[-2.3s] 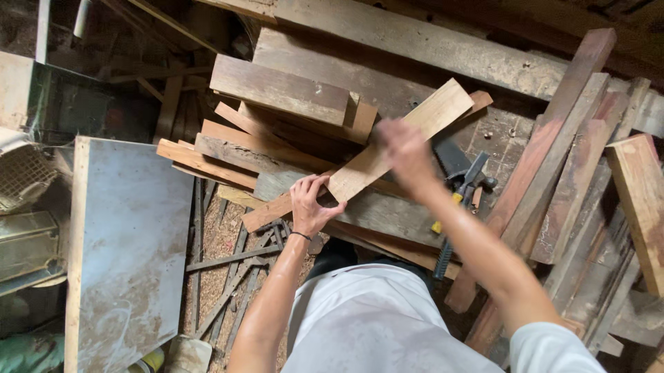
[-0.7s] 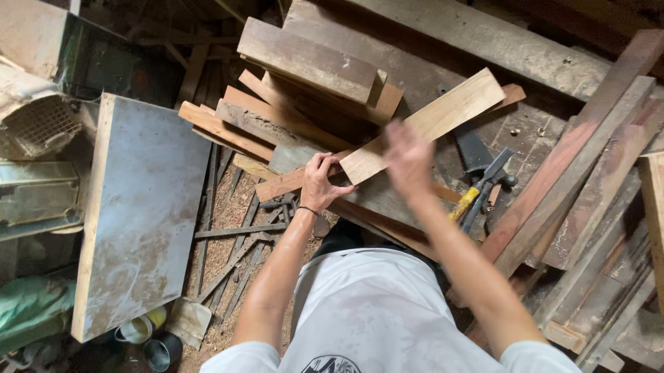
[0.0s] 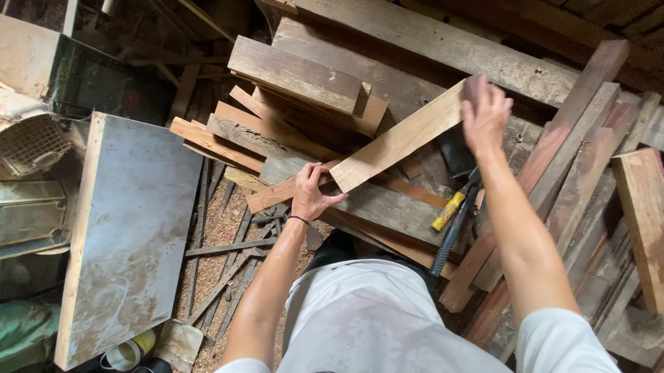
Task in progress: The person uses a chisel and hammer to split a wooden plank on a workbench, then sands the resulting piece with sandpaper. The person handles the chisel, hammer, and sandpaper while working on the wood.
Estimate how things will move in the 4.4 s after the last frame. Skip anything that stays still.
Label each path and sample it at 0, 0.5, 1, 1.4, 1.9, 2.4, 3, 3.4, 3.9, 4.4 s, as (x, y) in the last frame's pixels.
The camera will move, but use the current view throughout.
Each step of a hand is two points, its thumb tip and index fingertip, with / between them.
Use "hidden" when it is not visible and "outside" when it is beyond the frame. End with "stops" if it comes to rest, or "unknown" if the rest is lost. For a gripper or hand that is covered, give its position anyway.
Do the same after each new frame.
pale flat wooden plank: (405, 137) (409, 132) (412, 118) (410, 118) (404, 126) (413, 115) (402, 123) (411, 122) (411, 123) (413, 128)
reddish-brown sandpaper block: (473, 90) (356, 169) (357, 168) (348, 167) (416, 111) (396, 124) (417, 104) (365, 166) (446, 81) (435, 93)
left hand: (344, 195)/(326, 167) (341, 190)/(336, 170) (341, 183)/(342, 167) (342, 186)/(343, 166) (346, 179)/(343, 167) (346, 179)/(343, 167) (346, 179)/(342, 166) (348, 179)/(346, 167) (348, 178)/(348, 171) (348, 181)/(350, 172)
right hand: (461, 104)/(477, 78) (357, 182)/(358, 153) (357, 190)/(348, 163) (352, 187)/(335, 168) (408, 129)/(406, 108) (383, 139)/(382, 115) (410, 117)/(412, 94) (370, 177)/(359, 156) (440, 93)/(439, 75) (433, 104)/(428, 87)

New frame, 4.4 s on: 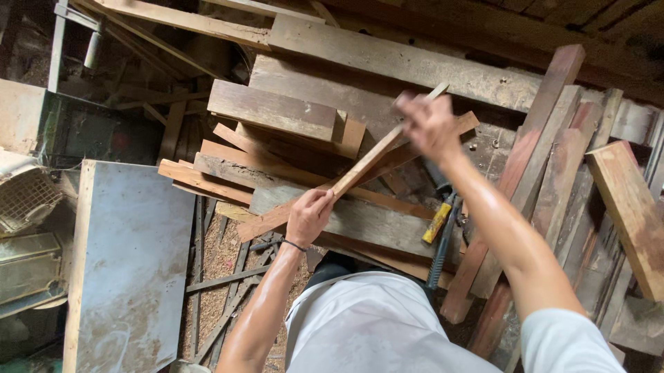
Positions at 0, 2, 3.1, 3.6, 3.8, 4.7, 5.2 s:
reddish-brown sandpaper block: (407, 106) (369, 151) (414, 110) (386, 133) (356, 179) (393, 131) (389, 150)
right hand: (406, 117)/(399, 102) (368, 170)/(366, 150) (410, 119)/(417, 108) (389, 150)/(377, 128) (360, 194)/(335, 176) (395, 132)/(397, 122) (389, 166)/(393, 139)

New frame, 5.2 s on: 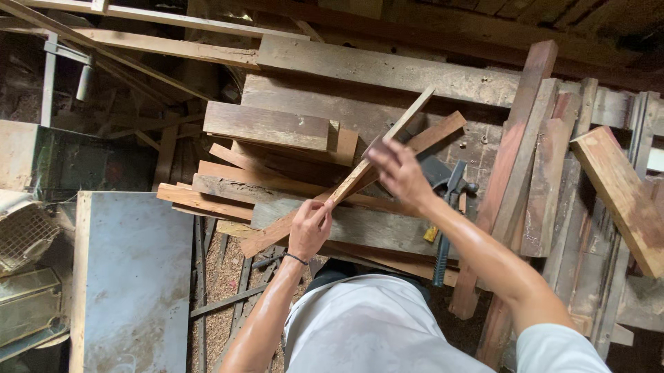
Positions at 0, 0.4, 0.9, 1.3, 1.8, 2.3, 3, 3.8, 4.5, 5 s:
pale flat wooden plank: (385, 139) (380, 149) (379, 148) (375, 153) (380, 146) (375, 150) (378, 147) (379, 144) (366, 150) (375, 140)
reddish-brown sandpaper block: (380, 153) (432, 100) (352, 177) (414, 105) (350, 182) (430, 97) (404, 105) (407, 101) (373, 133) (346, 170)
left hand: (328, 213)/(332, 200) (327, 210)/(328, 200) (324, 206)/(325, 198) (323, 205)/(322, 198) (324, 204)/(324, 193) (326, 206)/(326, 197) (331, 211)/(323, 196) (330, 207)/(318, 189) stops
right hand: (382, 168)/(382, 142) (425, 114)/(431, 92) (358, 190)/(357, 175) (409, 116)/(424, 98) (352, 196)/(353, 173) (424, 105)/(443, 78) (411, 113)/(405, 104) (411, 110)/(409, 98) (379, 148)/(372, 130) (357, 185)/(347, 163)

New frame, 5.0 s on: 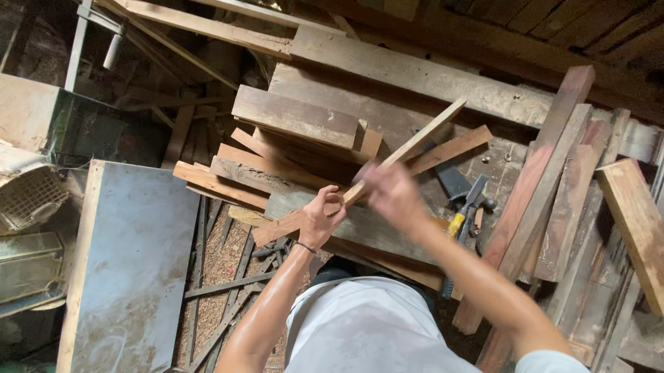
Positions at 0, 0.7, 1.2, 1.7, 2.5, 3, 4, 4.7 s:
pale flat wooden plank: (403, 152) (404, 155) (411, 162) (427, 171) (413, 179) (418, 175) stops
reddish-brown sandpaper block: (368, 177) (450, 127) (379, 211) (378, 212) (467, 137) (451, 142) (471, 136) (480, 147)
left hand: (344, 207)/(337, 187) (343, 209)/(348, 193) (345, 209)/(348, 197) (353, 208)/(358, 196) (360, 231)/(350, 200) stops
right hand: (376, 194)/(371, 171) (443, 137)/(455, 119) (380, 232)/(379, 204) (375, 232)/(374, 207) (458, 146)/(464, 131) (444, 158)/(444, 141) (462, 146)/(465, 129) (470, 156)/(482, 140)

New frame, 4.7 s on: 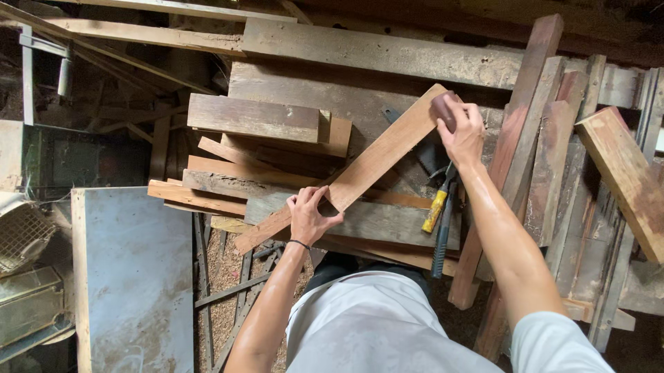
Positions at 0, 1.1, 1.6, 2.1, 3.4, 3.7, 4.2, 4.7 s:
pale flat wooden plank: (388, 148) (391, 142) (389, 147) (393, 144) (393, 145) (392, 146) (396, 146) (396, 134)
reddish-brown sandpaper block: (445, 108) (335, 185) (410, 136) (394, 165) (392, 163) (404, 144) (425, 131) (352, 184)
left hand: (341, 215)/(327, 190) (340, 212)/(311, 180) (339, 215)/(322, 186) (340, 214)/(324, 189) (343, 213)/(326, 189) (343, 212)/(326, 187) (343, 211)/(326, 186) (333, 193)/(328, 184)
right hand: (437, 119)/(445, 100) (336, 198)/(326, 180) (400, 147)/(406, 127) (395, 183)/(387, 166) (394, 177)/(392, 164) (399, 155)/(401, 142) (422, 141)/(428, 127) (350, 203)/(344, 182)

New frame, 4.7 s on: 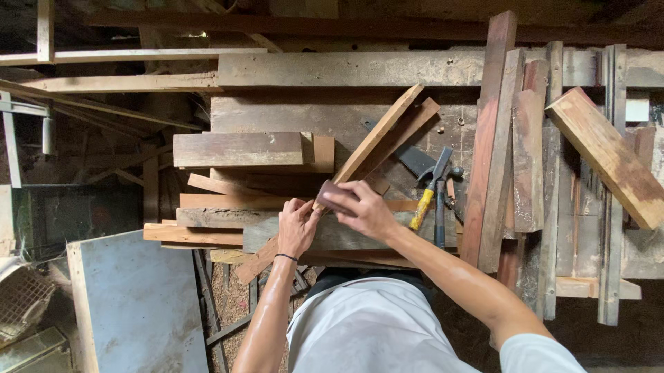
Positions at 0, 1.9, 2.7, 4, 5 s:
reddish-brown sandpaper block: (335, 197) (381, 118) (353, 150) (329, 198) (408, 84)
right hand: (336, 216)/(327, 196) (387, 135)/(380, 121) (359, 162)/(346, 151) (338, 211)/(320, 196) (399, 100)/(399, 76)

